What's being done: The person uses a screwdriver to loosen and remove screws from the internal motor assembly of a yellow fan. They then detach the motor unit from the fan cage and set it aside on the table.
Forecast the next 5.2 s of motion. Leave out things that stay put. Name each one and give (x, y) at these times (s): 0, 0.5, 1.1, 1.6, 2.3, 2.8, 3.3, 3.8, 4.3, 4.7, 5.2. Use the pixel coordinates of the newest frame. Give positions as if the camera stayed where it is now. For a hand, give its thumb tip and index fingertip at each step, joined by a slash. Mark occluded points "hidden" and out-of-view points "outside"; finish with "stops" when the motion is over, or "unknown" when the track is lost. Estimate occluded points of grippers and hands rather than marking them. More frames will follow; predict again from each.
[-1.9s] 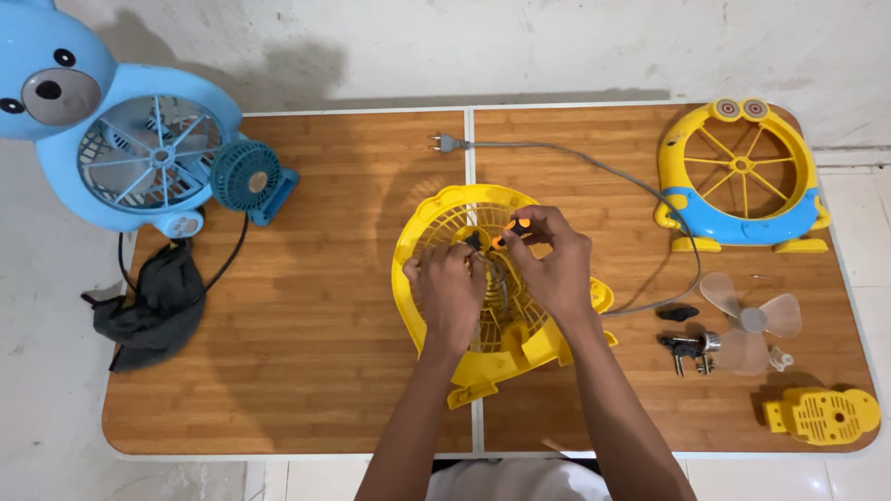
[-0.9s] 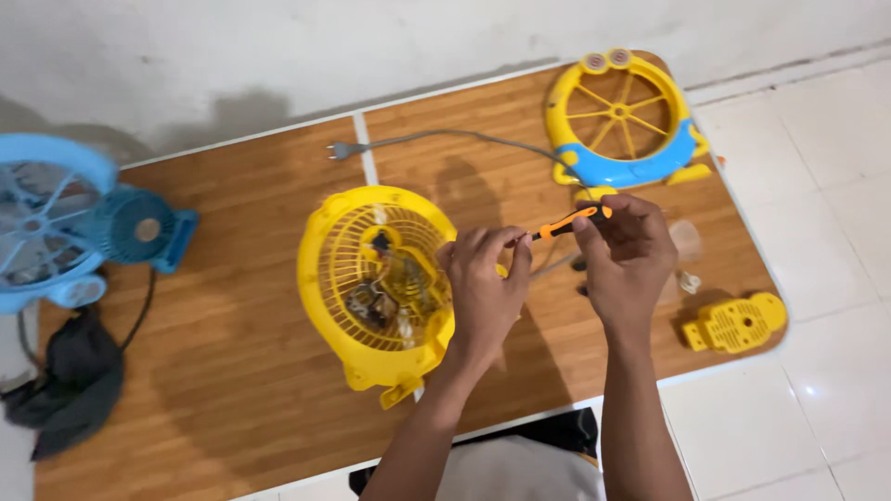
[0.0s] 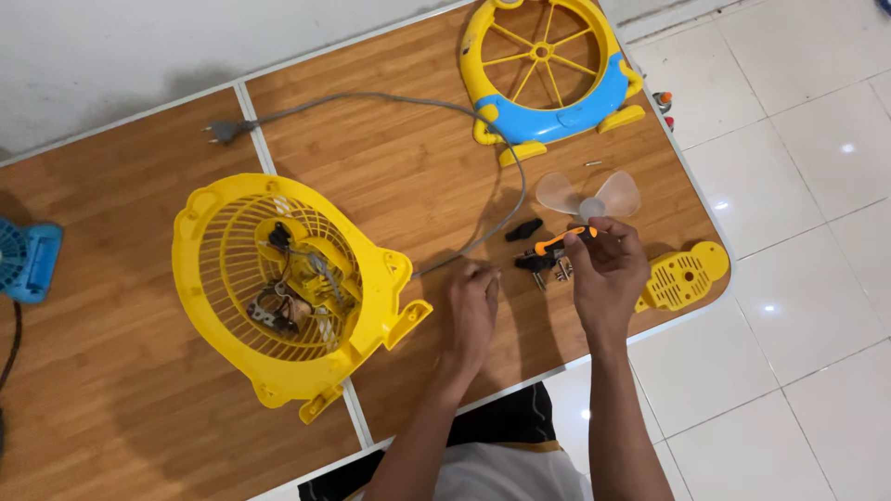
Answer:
yellow fan cage: (285, 288) (285, 288) (285, 288) (309, 299) (319, 297) (323, 294) (323, 295) (333, 291) (339, 284) stops
orange and black screwdriver: (560, 239) (551, 234) (431, 226) (298, 248) (275, 231) (277, 230) (249, 232) (266, 229) (288, 283) (302, 293) hidden
left hand: (497, 274)/(498, 270) (503, 279)/(498, 252) (336, 264)/(325, 253) (217, 280)/(203, 273) (200, 260)/(176, 233) (207, 256)/(182, 228) (206, 259)/(186, 228) (221, 259)/(196, 224) (233, 261)/(204, 217) (234, 255)/(211, 214) (230, 247)/(212, 215)
right hand: (571, 237)/(590, 221) (563, 230)/(587, 211) (446, 218)/(463, 188) (294, 248)/(313, 224) (274, 232)/(282, 210) (274, 236)/(285, 213) (240, 243)/(244, 217) (268, 231)/(264, 208) (289, 240)/(272, 228) (304, 282)/(284, 273) (330, 299)/(300, 302)

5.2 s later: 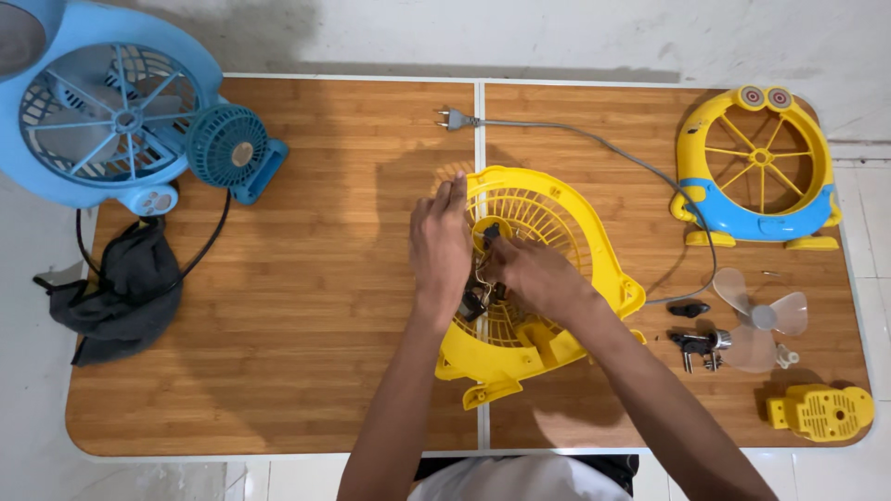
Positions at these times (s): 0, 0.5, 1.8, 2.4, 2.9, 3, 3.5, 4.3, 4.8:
orange and black screwdriver: hidden hidden (523, 200) (520, 204) (513, 218) (510, 226) (509, 219) (516, 208) (514, 206)
left hand: (455, 207)/(457, 173) (452, 209)/(454, 173) (462, 215)/(460, 173) (463, 216)/(460, 174) (459, 213)/(459, 172) (457, 214)/(458, 173) (461, 213)/(459, 173) (459, 212)/(459, 172) (497, 220)/(500, 185)
right hand: (515, 287)/(487, 279) (524, 297)/(487, 274) (522, 202)/(534, 178) (521, 209)/(531, 183) (518, 231)/(511, 207) (515, 243)/(507, 217) (514, 231)/(508, 206) (515, 209)/(522, 176) (521, 214)/(515, 189)

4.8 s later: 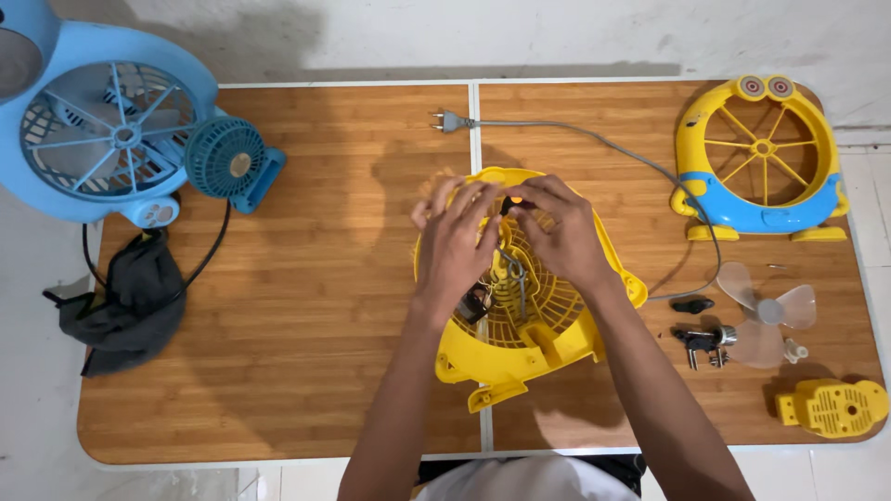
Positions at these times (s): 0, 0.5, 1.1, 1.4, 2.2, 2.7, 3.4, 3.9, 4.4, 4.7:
left hand: (494, 221)/(494, 186) (501, 222)/(480, 155) (507, 215)/(493, 172) (510, 216)/(505, 183) (506, 220)/(506, 198) (505, 218)/(500, 192) (505, 221)/(504, 186) (504, 225)/(501, 195) (504, 220)/(503, 195) (499, 223)/(503, 203)

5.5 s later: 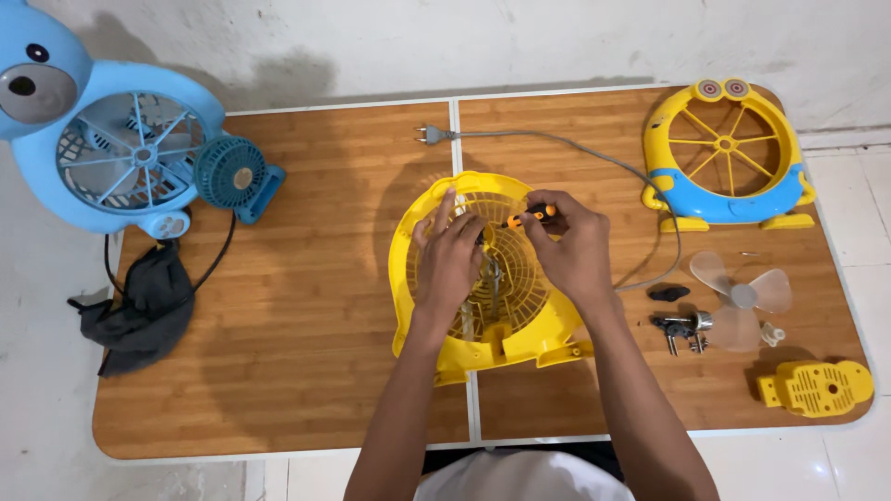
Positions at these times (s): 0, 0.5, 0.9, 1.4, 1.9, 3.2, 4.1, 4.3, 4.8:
orange and black screwdriver: (529, 217) (557, 230) (595, 231) (627, 241) (608, 276) (590, 292) stops
left hand: (477, 250)/(483, 222) (476, 264)/(486, 230) (481, 255)/(486, 229) (483, 256)/(487, 233) (486, 255)/(492, 234) (479, 257)/(484, 231) (468, 267)/(470, 232) (472, 277)/(478, 245) (474, 271)/(476, 241)
right hand: (524, 216)/(532, 199) (556, 226)/(563, 209) (602, 228)/(609, 209) (650, 246)/(656, 247) (606, 278)/(618, 275) (606, 270)/(623, 255) (493, 290)/(496, 279) (488, 290)/(490, 276) (484, 287)/(483, 255)

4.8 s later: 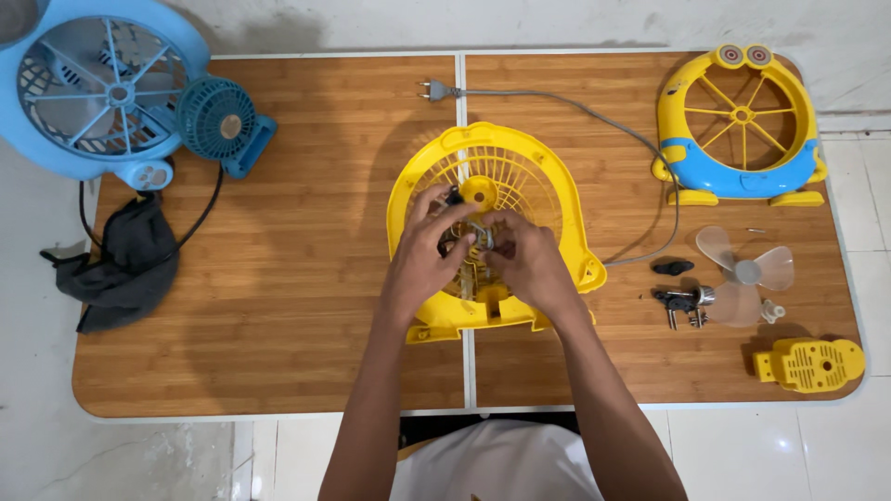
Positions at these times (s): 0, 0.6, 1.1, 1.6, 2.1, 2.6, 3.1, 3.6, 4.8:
fan motor with wires and switch: (466, 237) (447, 239) (444, 245) (452, 245) (450, 251) (466, 249) stops
left hand: (474, 239)/(478, 206) (494, 341)/(482, 291) (478, 328)/(487, 309) (491, 330)/(498, 313) (495, 332)/(504, 305) (498, 323)/(505, 287) (510, 317)/(502, 282) (506, 309)/(499, 275) (510, 319)/(504, 285)
right hand: (484, 256)/(485, 223) (489, 255)/(487, 216) (485, 254)/(494, 210) (479, 253)/(494, 214) (490, 250)/(492, 207) (555, 240)/(565, 205) (610, 250)/(612, 239) (525, 288)/(532, 260) (534, 296)/(534, 277)

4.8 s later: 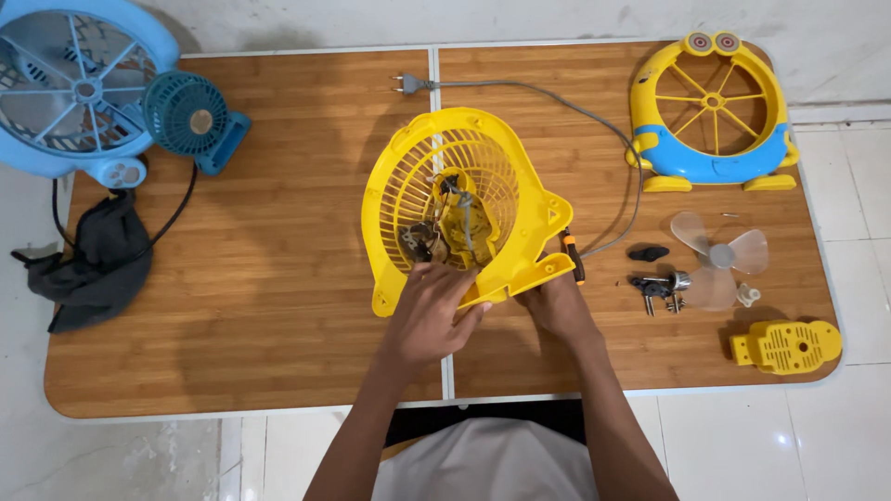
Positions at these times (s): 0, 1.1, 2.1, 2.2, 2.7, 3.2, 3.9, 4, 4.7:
yellow fan cage: (459, 212) (450, 198) (459, 198) (456, 196) (464, 201) (476, 204) (481, 207) stops
orange and black screwdriver: (574, 257) hidden hidden hidden hidden hidden (584, 260) (600, 273) (601, 281)
left hand: (485, 306)/(479, 272) (483, 283)/(472, 251) (486, 290)/(474, 254) (485, 288)/(473, 255) (492, 294)/(485, 259) (498, 300)/(495, 264) (503, 301)/(500, 268) (503, 304)/(499, 272) (505, 329)/(501, 281)
right hand: (513, 286)/(512, 267) (525, 276)/(524, 265) (522, 276)/(522, 257) (531, 274)/(531, 258) (520, 275)/(521, 264) (517, 283)/(521, 273) (581, 274)/(588, 258) (593, 277)/(604, 266) (612, 266)/(630, 252)

